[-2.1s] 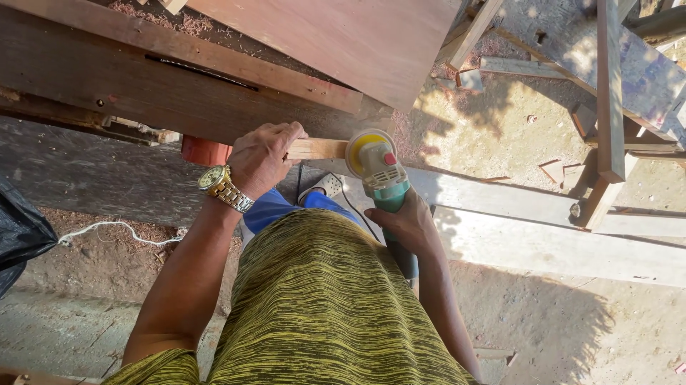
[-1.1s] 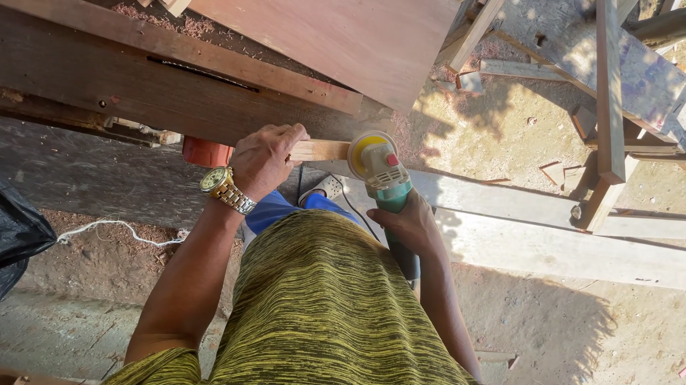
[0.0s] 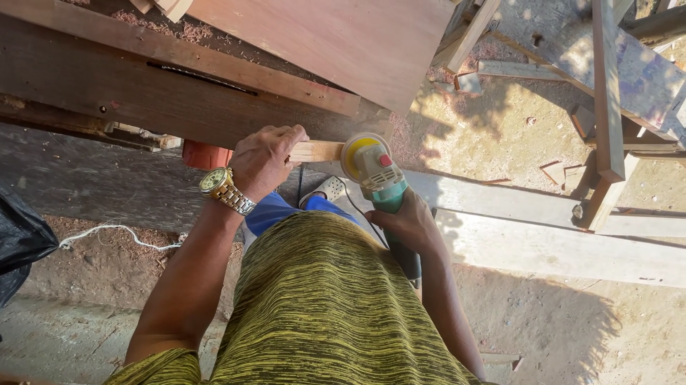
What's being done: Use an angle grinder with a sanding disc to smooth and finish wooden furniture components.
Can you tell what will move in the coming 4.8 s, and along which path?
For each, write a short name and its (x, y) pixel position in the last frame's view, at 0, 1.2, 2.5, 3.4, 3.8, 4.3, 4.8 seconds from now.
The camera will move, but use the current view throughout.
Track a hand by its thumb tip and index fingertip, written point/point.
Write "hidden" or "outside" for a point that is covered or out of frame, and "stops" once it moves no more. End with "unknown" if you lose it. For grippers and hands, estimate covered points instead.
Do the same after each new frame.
green angle grinder with yellow sanding disc: (386, 195) (393, 193) (388, 194) (388, 195) (401, 198) (401, 197) (389, 195)
right hand: (368, 216)/(383, 193) (374, 213)/(389, 193) (370, 216)/(383, 196) (370, 216)/(384, 196) (380, 216)/(395, 200) (380, 214)/(395, 198) (370, 215)/(385, 195)

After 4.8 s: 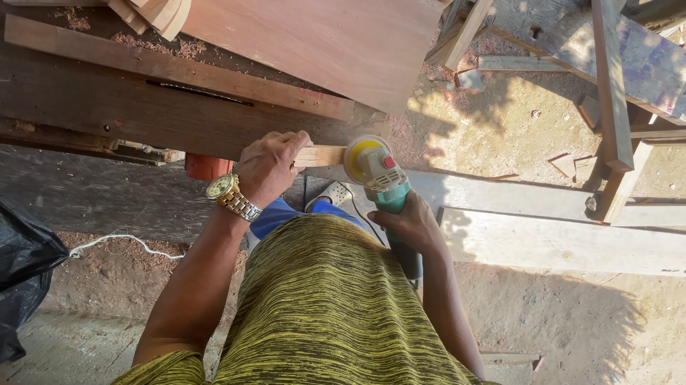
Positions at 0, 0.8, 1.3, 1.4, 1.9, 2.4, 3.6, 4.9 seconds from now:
green angle grinder with yellow sanding disc: (389, 196) (404, 196) (388, 194) (387, 194) (416, 194) (398, 193) (404, 191) (428, 203)
curved wooden furniture piece: (317, 156) (318, 153) (319, 155) (319, 154) (321, 153) (321, 152) (316, 151) (306, 147)
left hand: (300, 166)/(304, 145) (298, 164)/(302, 143) (302, 164)/(307, 143) (303, 165)/(307, 143) (304, 164)/(306, 141) (304, 164)/(307, 141) (299, 165)/(301, 139) (277, 162)/(275, 135)
right hand: (371, 216)/(385, 196) (383, 215)/(396, 201) (370, 214)/(383, 192) (370, 215)/(381, 195) (394, 211)/(405, 200) (378, 213)/(393, 193) (386, 209)/(396, 194) (409, 217)/(417, 207)

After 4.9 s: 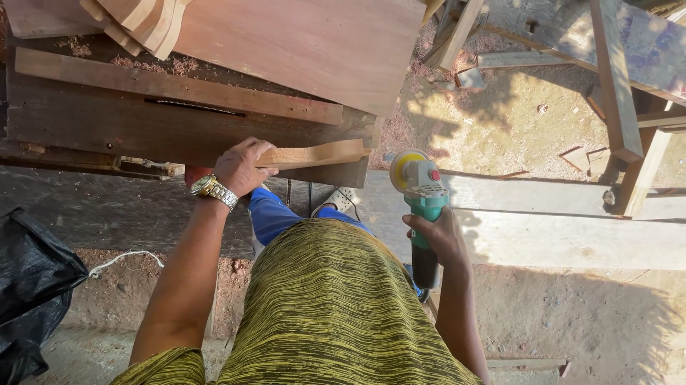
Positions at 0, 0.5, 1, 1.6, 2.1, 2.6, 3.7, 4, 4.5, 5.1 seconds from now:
green angle grinder with yellow sanding disc: (426, 205) (419, 205) (402, 193) (379, 187) (380, 185) (393, 188) (414, 191) (407, 188) (386, 182) (371, 177)
curved wooden furniture piece: (303, 156) (315, 153) (327, 143) stops
left hand: (276, 172)/(273, 147) (289, 162)/(289, 139) (297, 142)/(299, 134) (304, 143)/(305, 136) (303, 143)/(304, 136) (301, 144)/(304, 136) (298, 141)/(305, 134) (299, 141)/(305, 134) stops
right hand: (406, 220)/(415, 209) (397, 218)/(408, 211) (380, 209)/(396, 198) (356, 203)/(384, 185) (358, 202)/(385, 186) (371, 204)/(391, 193) (393, 207)/(407, 197) (387, 204)/(403, 196) (365, 200)/(388, 185) (350, 196)/(378, 177)

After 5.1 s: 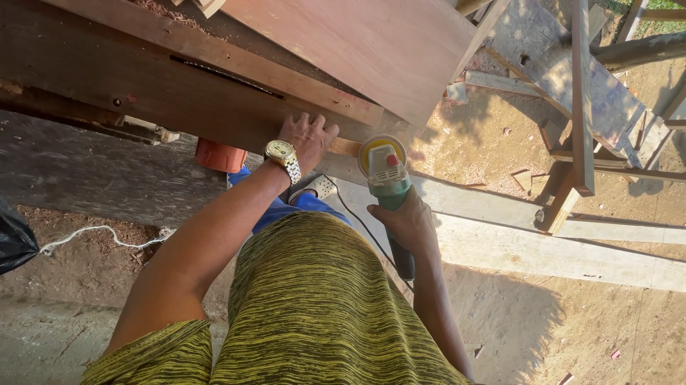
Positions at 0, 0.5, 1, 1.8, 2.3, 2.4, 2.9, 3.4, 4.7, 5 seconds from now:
green angle grinder with yellow sanding disc: (390, 192) (398, 198) (416, 203) (429, 212) (415, 204) (411, 202) (391, 189) (447, 189) (460, 250) (460, 252)
curved wooden furniture piece: (342, 145) (339, 145) (337, 141) (339, 140) (339, 140) (339, 141) (340, 140) (340, 143) (367, 163) (358, 160)
left hand: (320, 140)/(324, 134) (311, 136)/(316, 130) (306, 135)/(314, 125) (313, 140)/(319, 125) (313, 135)/(320, 124) (313, 134)/(320, 124) (314, 129)/(321, 124) (311, 147)/(313, 131) (334, 137)/(381, 132) (334, 157)/(362, 134)
right hand: (370, 209)/(394, 193) (378, 215)/(398, 196) (399, 217)/(408, 210) (411, 223)/(418, 217) (398, 217)/(408, 209) (393, 217)/(407, 205) (373, 207)/(397, 189) (422, 199)/(428, 191) (446, 251)/(447, 245) (446, 253)/(444, 247)

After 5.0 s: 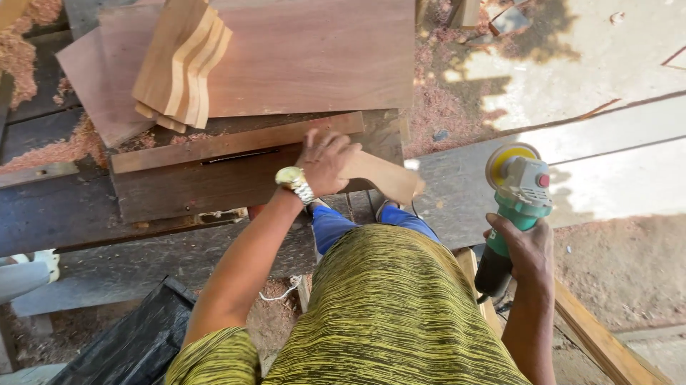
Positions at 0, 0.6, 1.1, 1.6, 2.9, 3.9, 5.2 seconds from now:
green angle grinder with yellow sanding disc: (519, 212) (476, 203) (421, 198) (410, 201) (396, 202) (393, 198) (400, 192)
curved wooden furniture piece: (368, 168) (340, 171) (328, 172) stops
left hand: (344, 177)/(358, 145) (322, 180)/(327, 169) (316, 172)/(309, 168) (320, 168)/(316, 166) stops
right hand: (493, 220)/(501, 212) (452, 217)/(463, 207) (405, 218)/(411, 200) (397, 220)/(403, 207) (383, 225)/(387, 206) (381, 221)/(386, 201) (386, 215)/(392, 201)

